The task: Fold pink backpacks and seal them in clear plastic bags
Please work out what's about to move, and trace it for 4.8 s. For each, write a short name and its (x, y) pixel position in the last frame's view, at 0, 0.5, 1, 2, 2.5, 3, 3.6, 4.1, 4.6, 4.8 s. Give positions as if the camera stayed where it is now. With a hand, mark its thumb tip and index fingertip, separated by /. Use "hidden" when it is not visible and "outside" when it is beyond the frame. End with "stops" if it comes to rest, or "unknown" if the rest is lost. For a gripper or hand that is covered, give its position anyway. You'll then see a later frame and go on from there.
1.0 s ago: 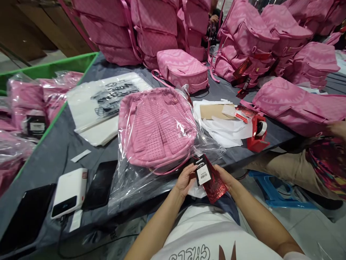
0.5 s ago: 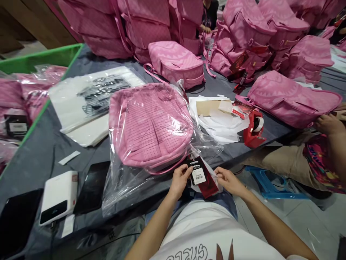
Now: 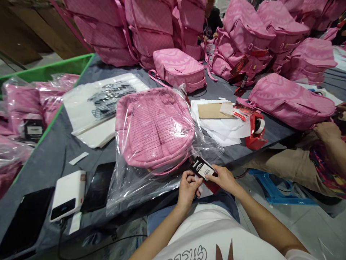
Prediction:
pink quilted backpack: (156, 130) (156, 130) (156, 130) (162, 126) (160, 133) (154, 130) (145, 138) (145, 138) (145, 138) (141, 142)
clear plastic bag: (157, 146) (157, 146) (157, 146) (167, 138) (164, 149) (169, 147) (167, 154) (183, 147) (175, 148) (169, 148)
black and red hang tags: (205, 172) (214, 167) hidden hidden hidden hidden hidden hidden hidden hidden
white translucent tag sleeve: (205, 190) (213, 175) (211, 183) hidden hidden hidden hidden hidden hidden hidden
left hand: (203, 176)/(193, 174) (206, 168)/(211, 162) (209, 179)/(218, 180) unknown
right hand: (207, 175)/(212, 174) (218, 173)/(217, 172) (221, 189)/(213, 184) (225, 130)/(216, 135) (230, 159)/(228, 162) (227, 156)/(232, 158) (239, 168)/(239, 165) (221, 157)/(223, 161) unknown

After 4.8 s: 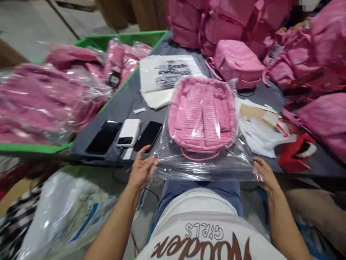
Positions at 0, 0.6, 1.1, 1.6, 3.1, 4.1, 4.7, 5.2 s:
pink quilted backpack: (203, 117) (210, 115) (205, 118) (210, 117) (210, 111) (207, 113) (203, 112) (205, 111)
clear plastic bag: (203, 134) (202, 131) (201, 129) (202, 129) (196, 123) (202, 124) stops
left hand: (154, 157)/(150, 148) (148, 163)/(154, 160) (166, 144)/(159, 137) (203, 149)/(198, 143) (204, 145)/(195, 150) (203, 143)/(197, 148) (203, 143)/(198, 148) (177, 143)/(177, 144)
right hand: (253, 161)/(252, 161) (261, 167)/(252, 167) (254, 146)/(249, 151) (258, 148)/(250, 153) (314, 162)/(309, 170) (242, 148)/(244, 153) (217, 142)/(223, 143) (208, 152)/(218, 147)

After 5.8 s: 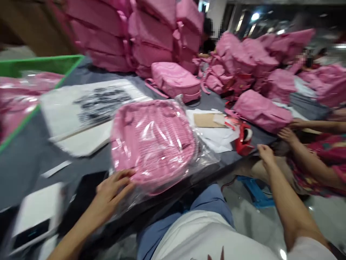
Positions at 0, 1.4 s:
right hand: (257, 141)/(259, 147) (152, 173)/(152, 165)

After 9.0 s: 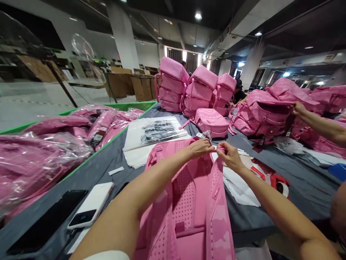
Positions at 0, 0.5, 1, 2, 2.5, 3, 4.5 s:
pink camouflage backpack: (187, 202) (185, 201) (184, 203) (186, 195) (186, 199) (183, 201) (189, 203)
right hand: (217, 149)/(219, 149) (210, 142)/(211, 143) (196, 148)/(198, 145) (196, 147)/(196, 145) (206, 132)/(207, 139) (195, 148)/(196, 145) (205, 151)/(201, 147)

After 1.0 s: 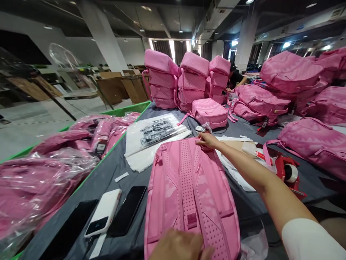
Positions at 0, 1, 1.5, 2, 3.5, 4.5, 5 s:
pink camouflage backpack: (190, 199) (192, 190) (193, 193) (190, 195) (197, 196) (196, 188) (189, 185)
left hand: (206, 237)/(208, 229) (173, 150)/(169, 142) (168, 144)/(162, 144) (169, 141)/(167, 142) (201, 162)/(192, 153) (197, 159)/(191, 152) (194, 161)/(195, 157)
right hand: (196, 142)/(198, 139) (196, 141)/(196, 139) (204, 124)/(206, 131) (196, 142)/(196, 139) (207, 143)/(203, 140) (175, 146)/(174, 144) (184, 173)/(181, 166)

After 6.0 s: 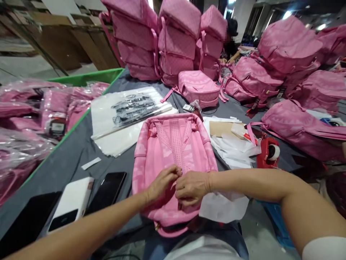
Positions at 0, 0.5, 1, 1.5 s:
pink camouflage backpack: (175, 170) (175, 166) (178, 168) (180, 184)
right hand: (177, 209)/(180, 203) (178, 209)/(180, 208) (203, 177)/(206, 179) (176, 147)/(175, 137)

